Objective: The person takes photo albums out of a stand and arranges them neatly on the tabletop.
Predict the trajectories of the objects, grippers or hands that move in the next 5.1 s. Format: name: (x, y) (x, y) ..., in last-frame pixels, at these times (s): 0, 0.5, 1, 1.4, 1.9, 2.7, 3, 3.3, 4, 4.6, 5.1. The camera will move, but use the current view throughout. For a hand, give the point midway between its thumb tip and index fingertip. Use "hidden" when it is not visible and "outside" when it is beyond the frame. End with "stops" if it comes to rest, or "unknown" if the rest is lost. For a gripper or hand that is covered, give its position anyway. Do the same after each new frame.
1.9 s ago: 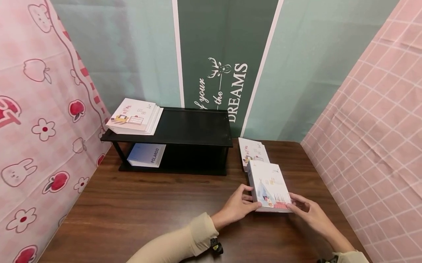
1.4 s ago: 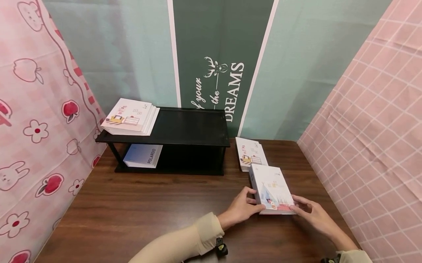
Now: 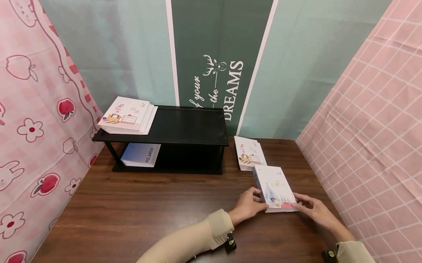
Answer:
left hand: (271, 202) (270, 201) (268, 203) (265, 203) (258, 201) (243, 195) (237, 191) (232, 187) (214, 177) (200, 166) (187, 157)
right hand: (300, 202) (298, 202) (297, 202) (297, 202) (296, 198) (284, 187) (276, 185) (269, 182) (253, 175) (239, 169) (218, 163)

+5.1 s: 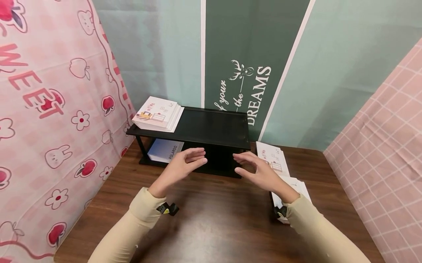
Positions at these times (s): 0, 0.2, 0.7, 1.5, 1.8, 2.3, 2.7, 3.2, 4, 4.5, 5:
left hand: (209, 156) (202, 152) (188, 141) (170, 127) (164, 123) (154, 117) (147, 115) (141, 113) (140, 117) (142, 120) (145, 120)
right hand: (239, 165) (232, 160) (219, 146) (197, 136) (190, 133) (183, 131) (181, 128) (180, 126) (179, 123) (179, 125) (179, 127)

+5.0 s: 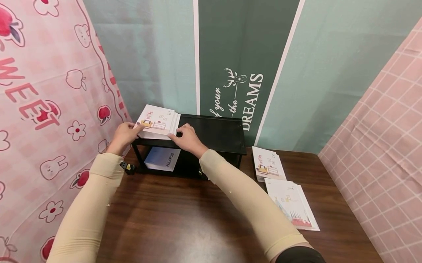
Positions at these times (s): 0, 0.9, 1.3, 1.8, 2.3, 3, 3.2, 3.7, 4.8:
stack of white albums with yellow room illustration: (156, 121) (158, 121) (158, 120) (159, 122) (159, 122) (161, 123) (162, 123) (165, 122) (183, 123)
left hand: (141, 128) (144, 124) (146, 122) (146, 123) (146, 124) (147, 126) (147, 126) (151, 125) (168, 130)
right hand: (175, 133) (176, 135) (176, 133) (178, 131) (179, 130) (181, 127) (182, 126) (185, 126) (204, 131)

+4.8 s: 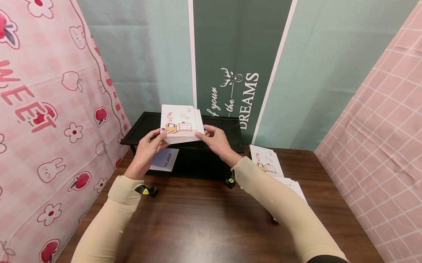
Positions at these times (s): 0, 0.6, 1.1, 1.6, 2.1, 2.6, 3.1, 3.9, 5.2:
stack of white albums with yellow room illustration: (181, 123) (193, 126) (202, 130) (209, 135) (215, 141) (219, 149) (221, 155) (223, 168) (225, 184)
left hand: (166, 130) (178, 134) (186, 139) (194, 146) (201, 154) (203, 162) (205, 170) (207, 186) (210, 201)
right hand: (201, 130) (215, 135) (223, 140) (232, 148) (238, 156) (242, 163) (244, 171) (247, 185) (248, 201)

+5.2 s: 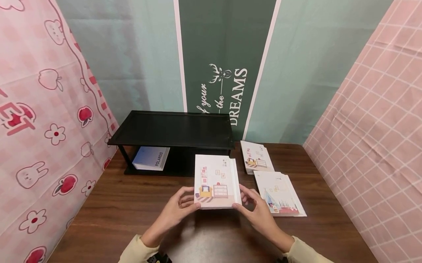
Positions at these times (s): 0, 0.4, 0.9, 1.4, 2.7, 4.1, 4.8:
stack of white albums with yellow room illustration: (216, 181) (218, 185) (219, 189) (220, 193) stops
left hand: (202, 199) (204, 202) (206, 205) (208, 209) (209, 210) (208, 211) (199, 204)
right hand: (240, 197) (241, 201) (241, 205) (242, 208) (243, 210) (242, 214) (239, 205)

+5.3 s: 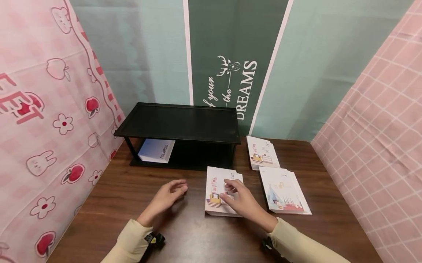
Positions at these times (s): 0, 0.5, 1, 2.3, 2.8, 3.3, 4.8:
left hand: (189, 187) (169, 174) (151, 163) (143, 156) (144, 158) (145, 156) (146, 153)
right hand: (225, 190) (206, 181) (191, 172) (171, 161) (170, 161) (169, 163) (168, 164)

